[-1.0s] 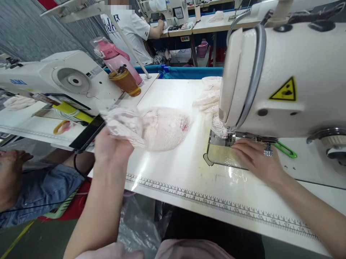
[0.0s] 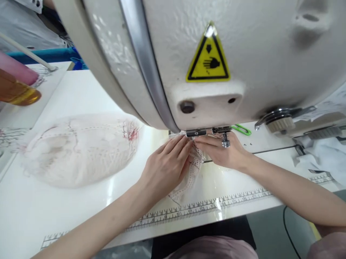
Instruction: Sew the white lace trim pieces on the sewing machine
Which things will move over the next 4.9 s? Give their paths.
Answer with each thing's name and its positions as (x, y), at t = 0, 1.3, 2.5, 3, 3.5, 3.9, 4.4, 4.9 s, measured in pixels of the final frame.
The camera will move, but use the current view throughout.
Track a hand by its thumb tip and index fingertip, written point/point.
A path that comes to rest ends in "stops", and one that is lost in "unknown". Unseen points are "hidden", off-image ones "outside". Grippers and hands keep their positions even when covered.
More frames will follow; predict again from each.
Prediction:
white lace piece: (189, 171) (187, 161) (185, 151) (188, 151) (187, 150) (189, 149) (190, 148) (184, 145)
left hand: (192, 158)/(194, 142) (187, 152)/(192, 137) (173, 151)/(182, 152) (182, 155)/(193, 142) (182, 154)/(192, 142) (188, 154)/(194, 141) (185, 154)/(194, 145) (178, 152)/(189, 143)
right hand: (205, 145)/(195, 148) (202, 144)/(192, 145) (203, 147)/(196, 150) (200, 149)/(192, 152) (203, 147)/(194, 150) (203, 146)/(197, 147) (203, 144)/(198, 145) (197, 149)/(189, 152)

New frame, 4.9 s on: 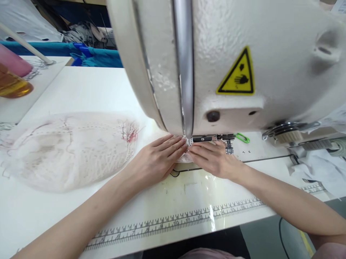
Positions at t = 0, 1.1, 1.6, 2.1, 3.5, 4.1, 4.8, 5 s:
left hand: (178, 157)/(190, 148) (183, 157)/(187, 146) (185, 157)/(189, 145) (185, 156)/(192, 149) (185, 163)/(181, 165) (186, 166)/(189, 155) (185, 166)/(184, 171) (187, 169)/(192, 157)
right hand: (198, 155)/(189, 157) (202, 151)/(194, 153) (201, 148)/(198, 148) (202, 147)/(198, 147) (194, 166)/(193, 162) (201, 154)/(196, 154) (195, 171)/(194, 172) (197, 168)/(194, 171)

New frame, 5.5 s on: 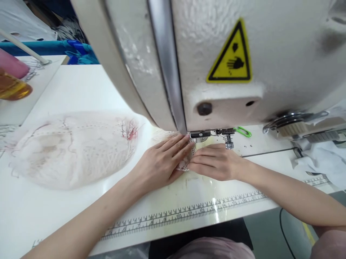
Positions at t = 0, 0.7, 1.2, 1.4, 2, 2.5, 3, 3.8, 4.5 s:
white lace piece: (183, 151) (182, 152) (183, 151) (183, 150) (185, 149) (180, 141) (180, 142) (173, 136) (168, 134)
left hand: (187, 164)/(194, 144) (181, 162)/(191, 143) (184, 160)/(191, 141) (185, 159)/(191, 140) (186, 160)/(194, 142) (188, 160)/(195, 151) (182, 155)/(187, 148) (184, 152)/(189, 140) (185, 152)/(190, 139)
right hand: (195, 165)/(192, 167) (191, 166)/(189, 168) (196, 162)/(191, 166) (198, 159)/(192, 162) (206, 149)/(198, 152) (207, 145)/(199, 149) (199, 150)/(190, 154) (201, 145)/(192, 147) (198, 138)/(194, 137)

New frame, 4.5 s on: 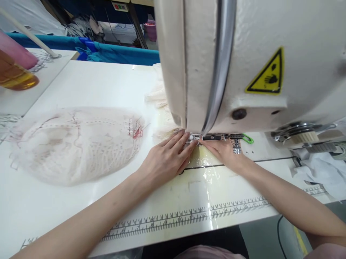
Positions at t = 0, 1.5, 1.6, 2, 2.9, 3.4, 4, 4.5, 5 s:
white lace piece: (176, 135) (170, 129) (169, 129) (171, 126) (167, 129) stops
white lace piece: (76, 145) (76, 145) (76, 145) (76, 145) (69, 144) (124, 162) (184, 182) (193, 173) (192, 173)
left hand: (190, 154)/(195, 141) (190, 152)/(193, 139) (190, 152)/(193, 139) (190, 151)/(191, 138) (86, 147)/(103, 153) unknown
right hand: (204, 141)/(199, 140) (200, 152)/(195, 142) (200, 153)/(196, 141) (201, 153)/(198, 140) (207, 151)/(201, 144) (204, 149)/(201, 141) (213, 143)/(204, 137) (212, 148)/(198, 141) unknown

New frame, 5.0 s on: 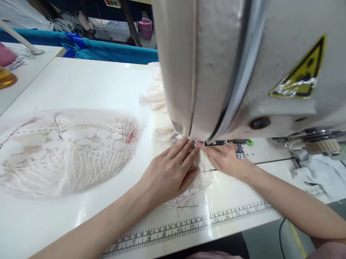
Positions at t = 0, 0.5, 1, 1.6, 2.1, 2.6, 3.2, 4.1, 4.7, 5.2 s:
white lace piece: (192, 178) (193, 178) (193, 178) (186, 164) (190, 158) (186, 159) (184, 157) (185, 156) (183, 152) (183, 152)
left hand: (198, 169)/(199, 149) (197, 169)/(200, 150) (198, 168)/(199, 148) (195, 216)/(198, 206) (183, 181)/(183, 168) (196, 174)/(198, 174) (191, 175)/(197, 166) (190, 171)/(200, 161) (178, 167)/(190, 161) (179, 162)/(189, 154)

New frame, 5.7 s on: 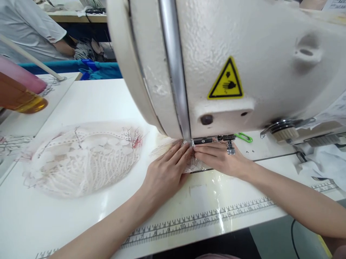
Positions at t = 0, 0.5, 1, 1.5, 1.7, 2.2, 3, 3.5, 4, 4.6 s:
white lace piece: (182, 153) (184, 151) (185, 150) (183, 148) (183, 147) (182, 148) (181, 148) (181, 147) stops
left hand: (185, 165)/(193, 149) (191, 164)/(197, 149) (192, 160)/(197, 147) (186, 159)/(190, 155) (186, 158)/(189, 156) (183, 162)/(189, 154) (191, 161)/(194, 148) (192, 160)/(196, 148) (192, 163)/(197, 155) (186, 158)/(189, 154)
right hand: (207, 154)/(196, 155) (208, 149)/(202, 152) (205, 147)/(198, 150) (203, 155)/(193, 158) (201, 156)/(194, 160) (200, 157)/(195, 162) (204, 155)/(197, 157) (205, 151)/(201, 152) (206, 147)/(202, 152) (203, 155)/(192, 157)

